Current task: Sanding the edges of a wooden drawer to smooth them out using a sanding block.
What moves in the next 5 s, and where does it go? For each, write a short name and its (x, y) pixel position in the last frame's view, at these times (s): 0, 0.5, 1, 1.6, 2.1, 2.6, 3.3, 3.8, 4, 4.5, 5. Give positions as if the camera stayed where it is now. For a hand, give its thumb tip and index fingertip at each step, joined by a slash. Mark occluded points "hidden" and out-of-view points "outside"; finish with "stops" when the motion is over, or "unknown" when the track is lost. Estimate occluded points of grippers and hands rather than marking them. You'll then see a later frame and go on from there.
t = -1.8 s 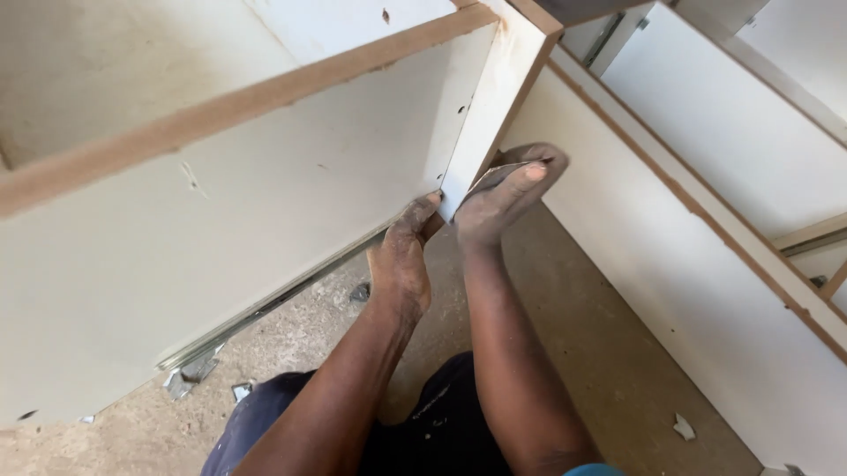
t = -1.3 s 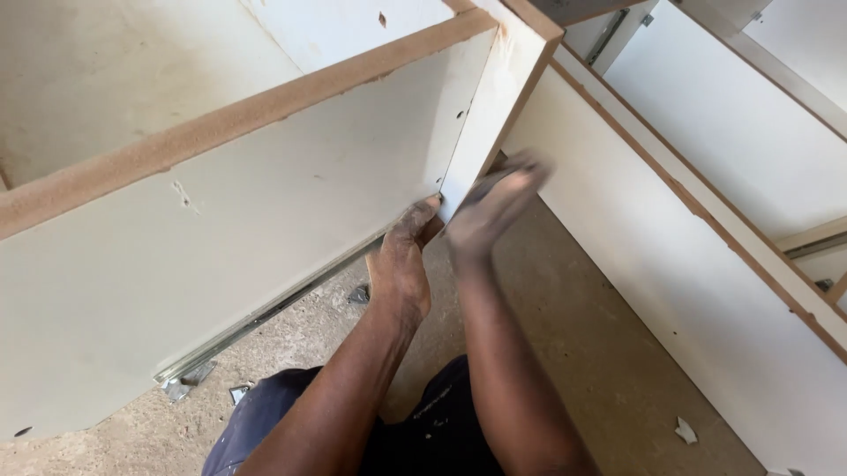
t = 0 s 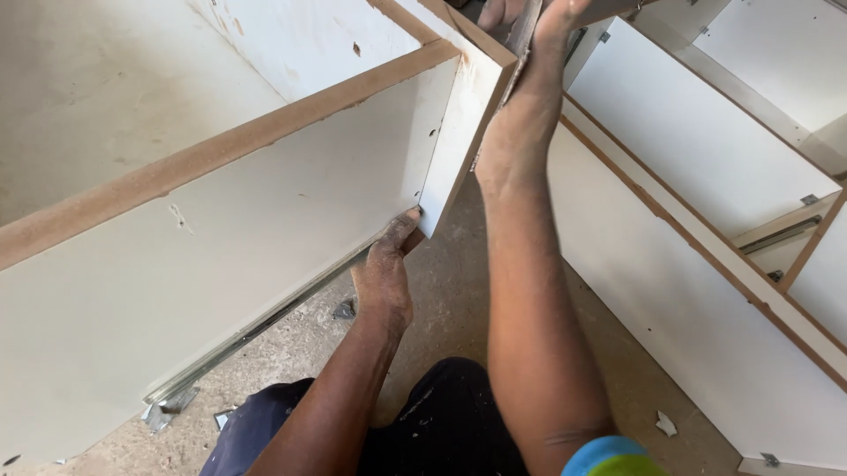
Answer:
dark flat sanding block: (520, 42) (442, 231) (433, 213) (451, 256) (451, 251) (543, 212) (492, 116) (472, 183) (478, 151) (452, 209) (499, 112)
left hand: (418, 215)/(419, 213) (415, 215)/(412, 213) (408, 220)/(413, 219) (412, 221)/(427, 224) (411, 214)/(427, 209) (490, 168)/(488, 187) (482, 87)/(492, 91) (487, 26)/(526, 50) (492, 24)/(521, 45) (497, 17)/(532, 48) (478, 36)/(518, 56)
right hand: (575, 22)/(499, 50) (440, 219)/(478, 200) (444, 195)/(468, 167) (463, 230)/(465, 236) (445, 246)/(451, 233) (567, 148)/(527, 161) (581, 126)/(551, 115) (494, 163)/(484, 159) (507, 148)/(502, 149) (505, 187)/(460, 211) (497, 100)/(513, 106)

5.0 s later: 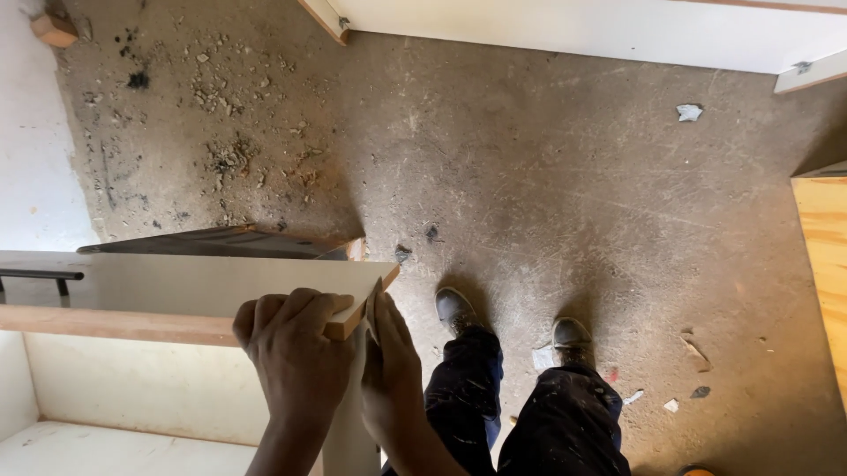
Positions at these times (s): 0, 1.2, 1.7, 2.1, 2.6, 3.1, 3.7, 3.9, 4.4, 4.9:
dark flat sanding block: (372, 317) (375, 319) (370, 337) (259, 373) (288, 405) (205, 399) (342, 392) (117, 354) (282, 411) (341, 413)
left hand: (323, 334)/(349, 308) (326, 326)/(353, 312) (310, 329)/(199, 338) (333, 340)/(341, 349) (338, 413)/(331, 395) (341, 435)/(352, 412) (348, 386)/(354, 408) (355, 404)/(355, 395) (363, 402)/(367, 398) (354, 419)/(360, 413)
right hand: (365, 321)/(371, 279) (379, 331)/(384, 284) (364, 355)/(378, 325) (249, 370)/(233, 302) (210, 424)/(251, 350) (86, 436)/(138, 351) (233, 380)/(270, 335) (6, 390)/(92, 322) (191, 414)/(182, 371) (276, 427)/(272, 359)

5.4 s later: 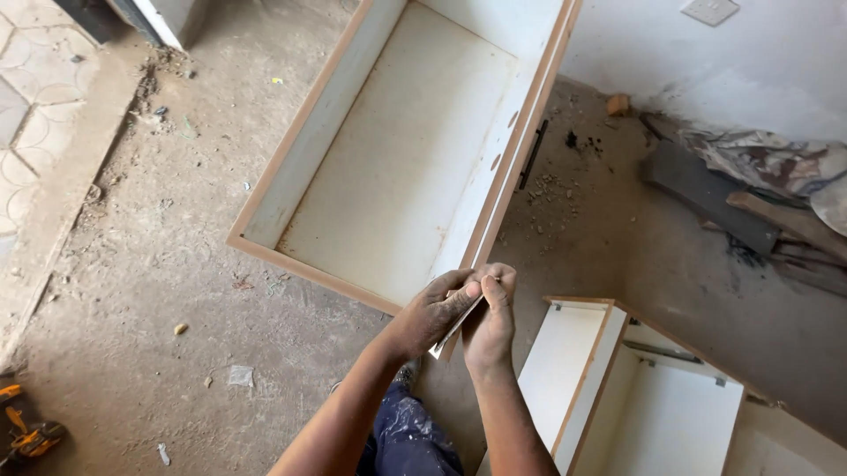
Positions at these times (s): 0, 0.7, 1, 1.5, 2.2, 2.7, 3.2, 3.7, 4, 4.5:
dark flat sanding block: (461, 317) (448, 277) (446, 272) (453, 265) (467, 228) (444, 284) (458, 245) (500, 177) (470, 235) (467, 224)
left hand: (489, 282)/(487, 274) (466, 278)/(426, 271) (463, 283)/(426, 265) (476, 265)/(441, 272) (485, 234)/(461, 239) (474, 266)/(442, 277) (482, 239)/(444, 245) (505, 177)/(488, 177) (480, 214)/(457, 229) (494, 212)/(451, 219)
right hand: (494, 272)/(487, 282) (508, 191)/(496, 200) (510, 189)/(495, 202) (508, 193)/(494, 206) (505, 175)/(497, 197) (519, 182)/(511, 192) stops

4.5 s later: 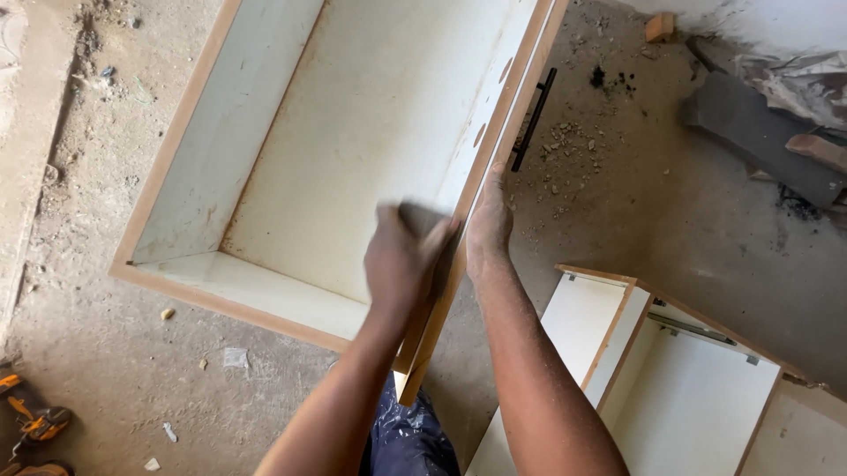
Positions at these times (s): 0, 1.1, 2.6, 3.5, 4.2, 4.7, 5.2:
dark flat sanding block: (427, 235) (455, 189) (467, 55) (472, 153) (500, 60) (506, 48) (507, 50)
left hand: (463, 220)/(409, 226) (478, 195)/(443, 199) (495, 21)/(466, 42) (515, 116)/(466, 141) (531, 60)/(493, 68) (537, 51)/(494, 60) (548, 37)/(500, 56)
right hand: (500, 164)/(495, 171) (502, 142)/(497, 172) (545, 43)/(536, 72) (553, 42)/(539, 82) (552, 47)/(540, 85) (550, 39)/(535, 81) outside/(565, 13)

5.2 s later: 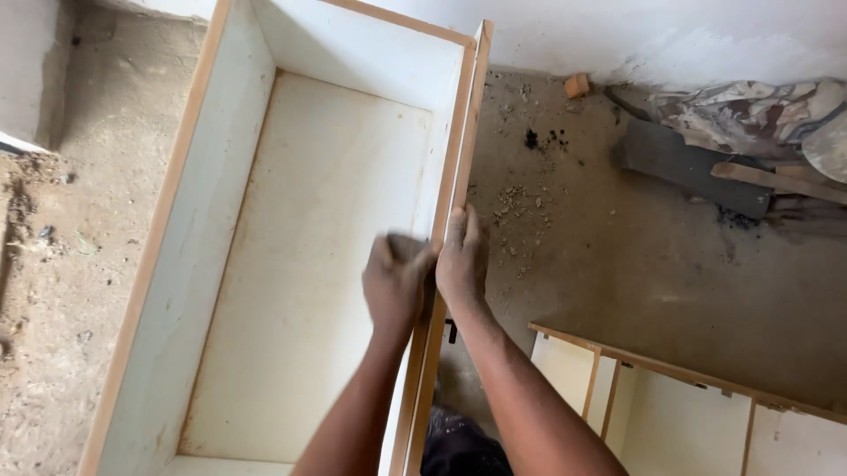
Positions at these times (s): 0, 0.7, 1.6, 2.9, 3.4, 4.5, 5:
dark flat sanding block: (412, 260) (438, 130) (433, 139) (468, 88) (466, 76) (450, 159) (453, 130)
left hand: (446, 250)/(409, 260) (462, 123)/(422, 137) (466, 124)/(427, 144) (465, 36)/(454, 89) (454, 49)/(450, 71) (446, 151)/(445, 158) (443, 82)/(443, 127)
right hand: (461, 210)/(461, 208) (473, 126)/(451, 141) (493, 34)/(485, 53) (481, 24)/(471, 36) (482, 15)/(471, 31) stops

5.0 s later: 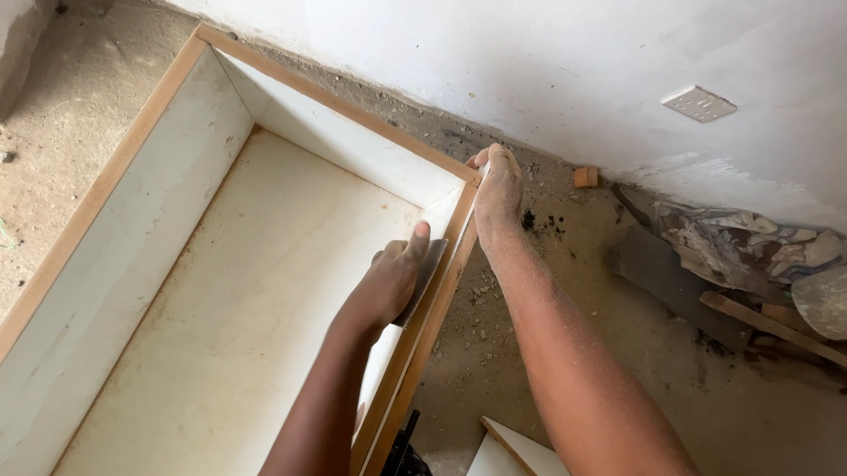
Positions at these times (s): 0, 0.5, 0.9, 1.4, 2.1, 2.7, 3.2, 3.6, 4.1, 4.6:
dark flat sanding block: (426, 275) (448, 212) (440, 208) (401, 296) (412, 245) (424, 302) (363, 379) (390, 197) (386, 208) (366, 102)
left hand: (424, 229)/(420, 257) (485, 206)/(433, 195) (470, 208)/(443, 210) (446, 271)/(408, 272) (445, 243)/(411, 242) (429, 280)/(405, 250) (362, 319)/(376, 331) (367, 212)/(373, 211) (386, 223)/(387, 216) (396, 222)/(399, 227)
right hand: (495, 152)/(478, 164) (496, 147)/(481, 164) (496, 146)/(481, 162) (486, 151)/(473, 165) (476, 151)/(464, 162) (482, 159)/(471, 167) (479, 158)/(468, 166) (477, 156)/(461, 163) (448, 255)/(374, 191) (369, 82)/(352, 69)

